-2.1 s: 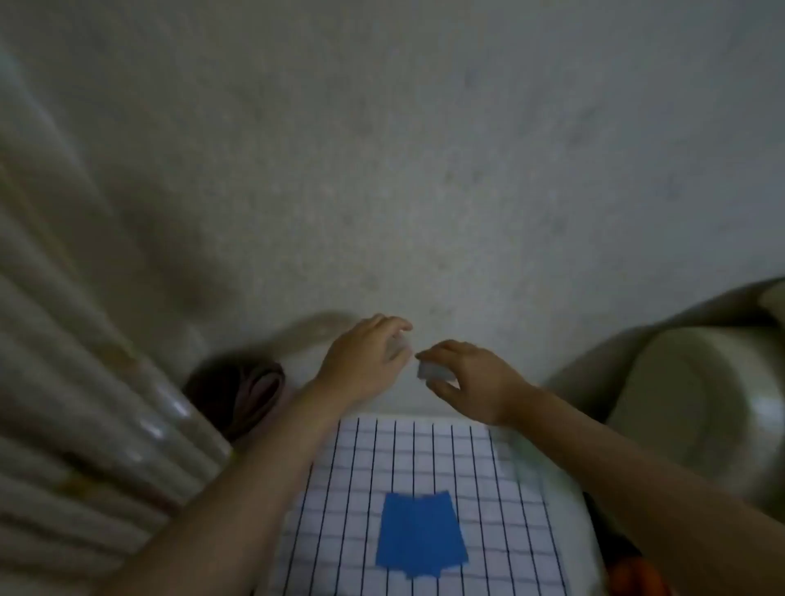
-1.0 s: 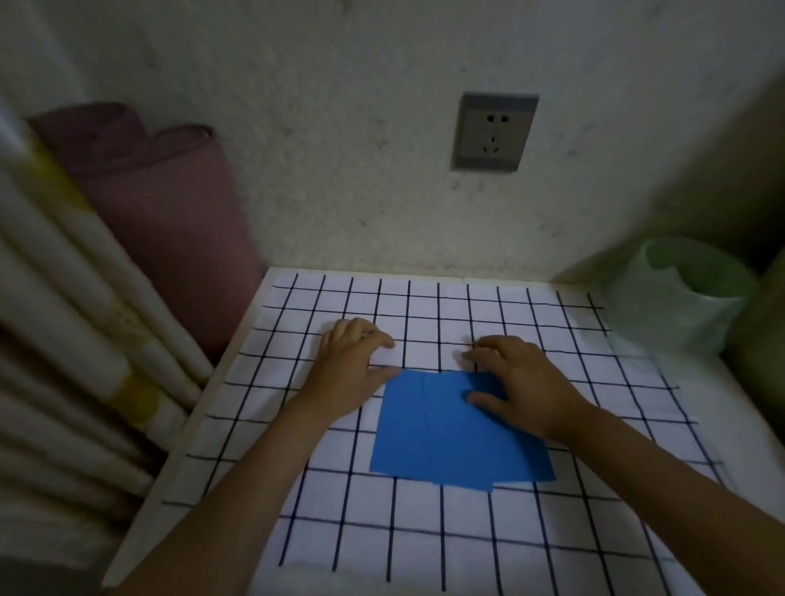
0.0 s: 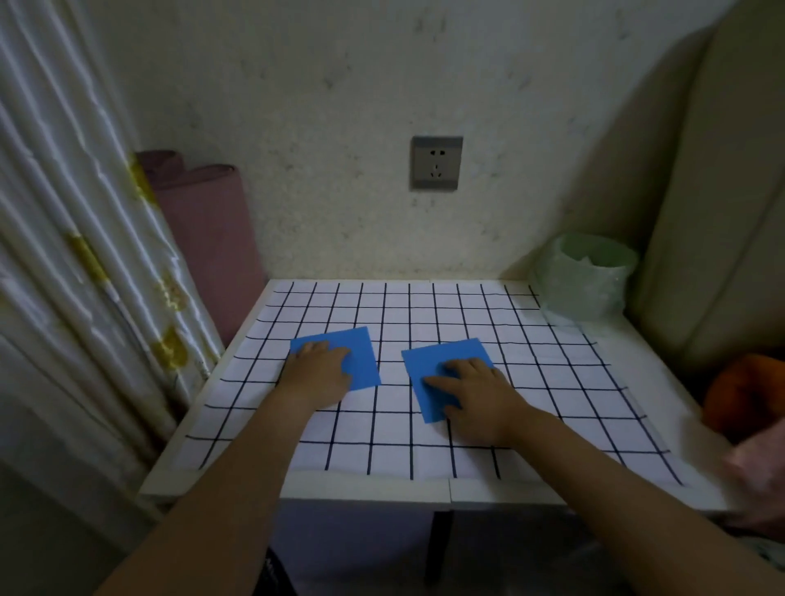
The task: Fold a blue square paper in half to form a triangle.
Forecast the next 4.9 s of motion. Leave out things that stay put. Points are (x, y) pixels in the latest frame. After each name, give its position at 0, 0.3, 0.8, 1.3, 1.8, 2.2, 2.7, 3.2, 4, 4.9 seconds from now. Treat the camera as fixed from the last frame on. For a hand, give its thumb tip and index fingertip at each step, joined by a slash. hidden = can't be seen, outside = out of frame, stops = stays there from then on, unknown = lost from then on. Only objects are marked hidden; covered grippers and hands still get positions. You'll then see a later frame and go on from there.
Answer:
blue origami paper sheet: (449, 379) (444, 378) (444, 384) (442, 362) (445, 359) (444, 368) (451, 374) (454, 361) (430, 357) (434, 359)
left hand: (350, 370)/(347, 342) (417, 396)/(426, 363) (434, 422)/(440, 382) (420, 376)/(401, 388) (437, 357)/(423, 343) (433, 370)/(423, 354) (444, 408)/(436, 383) (402, 338)/(406, 337) (426, 340)/(435, 334) (434, 346)/(432, 330)
right hand: (443, 405)/(426, 372) (433, 434)/(427, 376) (453, 418)/(451, 386) (461, 379)/(473, 385) (461, 365)/(467, 351) (438, 382)/(460, 366) (461, 382)/(472, 338) (479, 368)/(474, 357) (445, 364)/(456, 373) (447, 349)/(450, 344)

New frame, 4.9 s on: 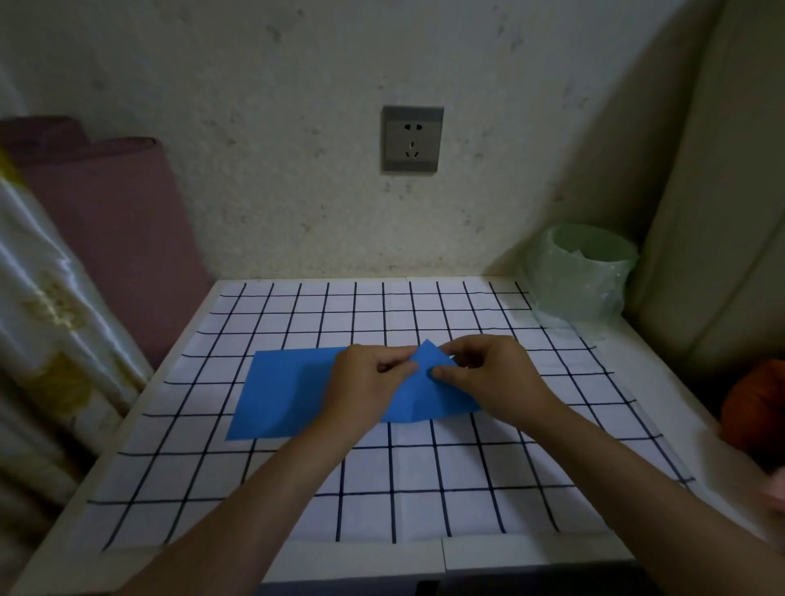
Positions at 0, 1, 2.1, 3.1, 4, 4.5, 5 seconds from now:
blue origami paper sheet: (421, 390) (426, 408) (426, 407) (417, 413) (415, 414) (419, 414) (429, 415)
left hand: (416, 362)/(413, 342) (400, 373)/(407, 354) (415, 410)/(426, 417) (390, 453)/(402, 430) (352, 420)/(349, 398) (449, 491)/(439, 423) (471, 482)/(462, 421)
right hand: (432, 365)/(435, 359) (429, 373)/(428, 377) (437, 398)/(419, 394) (440, 456)/(425, 431) (442, 452)/(423, 425) (466, 456)/(447, 429) (513, 452)/(501, 432)

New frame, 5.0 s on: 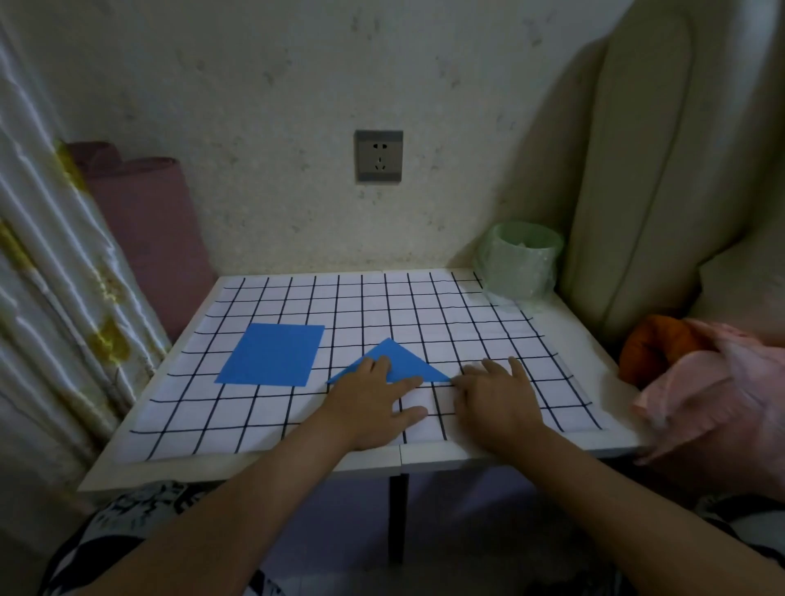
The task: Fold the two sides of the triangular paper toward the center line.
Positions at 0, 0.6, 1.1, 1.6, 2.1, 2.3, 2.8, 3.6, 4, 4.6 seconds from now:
blue origami paper sheet: (392, 364) (394, 359) (399, 354) (389, 353) (384, 336) (384, 329) (399, 343) (380, 355) (375, 349) (372, 347)
left hand: (422, 406)/(419, 369) (394, 389)/(399, 356) (401, 362)/(406, 364) (385, 335)/(381, 322) (368, 315)/(369, 316) (366, 309)/(369, 304) (351, 360)/(370, 331) (368, 362)/(356, 375) (365, 348)/(351, 362) (368, 339)/(357, 310)
right hand: (456, 387)/(450, 378) (421, 390)/(414, 376) (419, 365)/(417, 361) (425, 355)/(420, 347) (409, 351)/(407, 304) (410, 350)/(408, 321) (433, 361)/(422, 348) (400, 362)/(412, 370) (377, 347)/(393, 326) (377, 339)/(388, 337)

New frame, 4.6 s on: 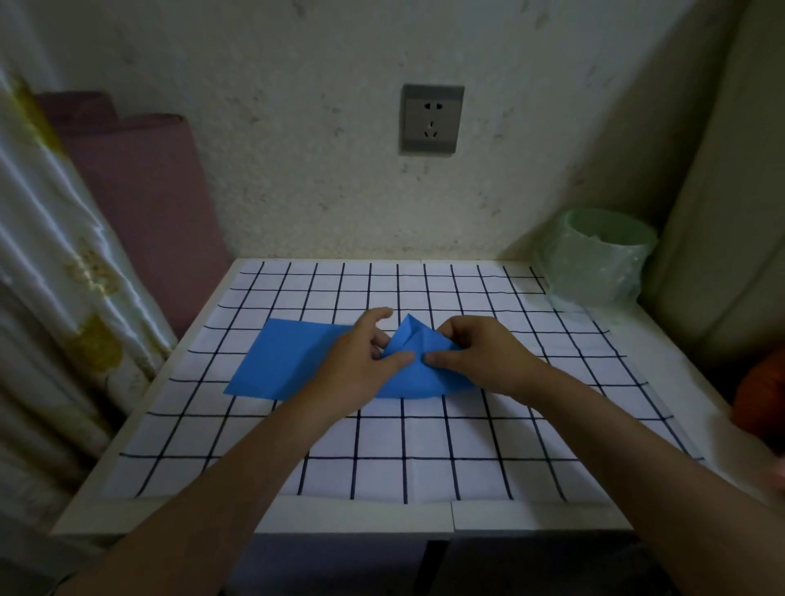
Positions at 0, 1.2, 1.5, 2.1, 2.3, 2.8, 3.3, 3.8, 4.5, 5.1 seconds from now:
blue origami paper sheet: (415, 364) (412, 364) (400, 398) (426, 362) (431, 364) (435, 371) (434, 370) (436, 370) (437, 388) (437, 388)
left hand: (411, 352)/(398, 314) (425, 399)/(425, 381) (407, 385)/(387, 328) (418, 333)/(426, 334) (423, 355)/(432, 348) (426, 345)/(430, 352) (428, 333)/(430, 322) (427, 331)/(428, 318) (424, 358)/(423, 359) (438, 402)/(442, 400)
right hand: (422, 353)/(436, 352) (436, 411)/(415, 386) (442, 427)/(418, 408) (432, 372)/(451, 327) (430, 365)/(440, 319) (443, 341)/(447, 354) (444, 340)/(449, 346) (445, 337)/(441, 333) (443, 363)/(448, 374) (443, 371)/(435, 372)

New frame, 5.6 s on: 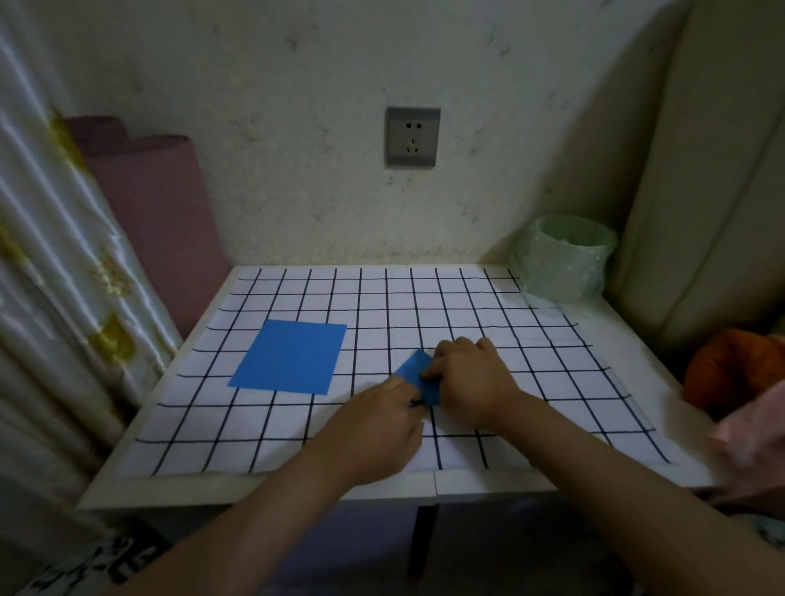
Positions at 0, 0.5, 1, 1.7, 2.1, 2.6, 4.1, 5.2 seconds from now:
blue origami paper sheet: (421, 377) (419, 379) (425, 379) (418, 386) (426, 384) (425, 378) (427, 369) (415, 352)
left hand: (425, 415)/(425, 416) (433, 423)/(433, 416) (426, 423)/(435, 397) (357, 407)/(352, 416) (400, 412)/(406, 388) (445, 425)/(438, 386) (423, 386)/(415, 326) (407, 397)/(409, 384)
right hand: (435, 379)/(416, 370) (435, 396)/(430, 384) (449, 420)/(439, 402) (446, 415)/(436, 401) (445, 416)/(436, 405) (446, 424)/(433, 393) (449, 381)/(449, 358) (438, 395)/(430, 380)

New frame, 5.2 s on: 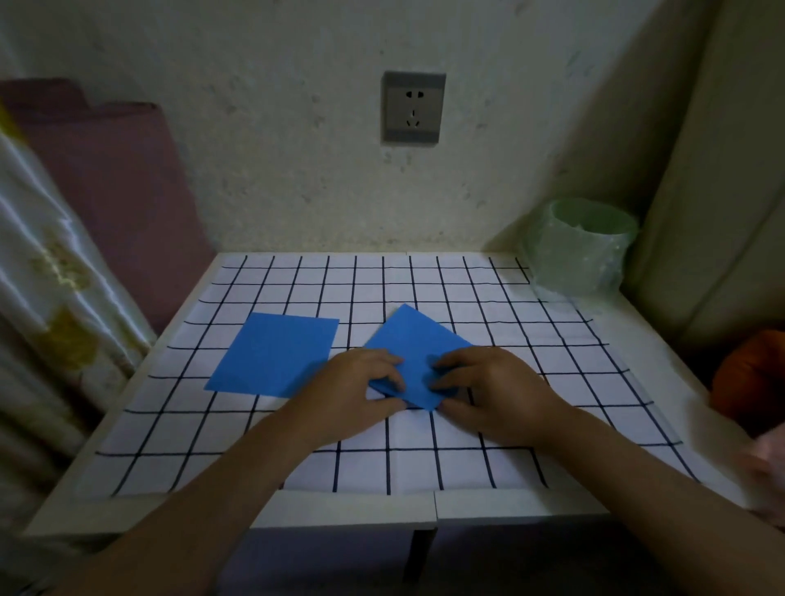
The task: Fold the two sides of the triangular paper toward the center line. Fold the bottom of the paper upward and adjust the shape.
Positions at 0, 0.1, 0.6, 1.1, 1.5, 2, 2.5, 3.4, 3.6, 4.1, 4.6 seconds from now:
blue origami paper sheet: (415, 353) (413, 350) (409, 350) (411, 348) (411, 343) (411, 340) (413, 340) (414, 350) (414, 351) (429, 355) (435, 374)
left hand: (405, 403)/(407, 390) (410, 402)/(405, 395) (407, 376)/(398, 382) (404, 373)/(412, 370) (396, 388)/(418, 383) (391, 399)/(417, 385) (399, 398)/(416, 387) (377, 397)/(390, 389) (369, 385)/(380, 374) (429, 401)/(436, 377) (418, 391)/(423, 369)
right hand: (440, 403)/(430, 384) (438, 401)/(435, 386) (428, 366)/(448, 381) (424, 365)/(447, 378) (423, 366)/(446, 372) (439, 407)/(418, 392) (440, 404)/(418, 388) (469, 397)/(463, 407) (466, 399)/(461, 402) (472, 381)/(444, 375) (480, 379)/(460, 370)

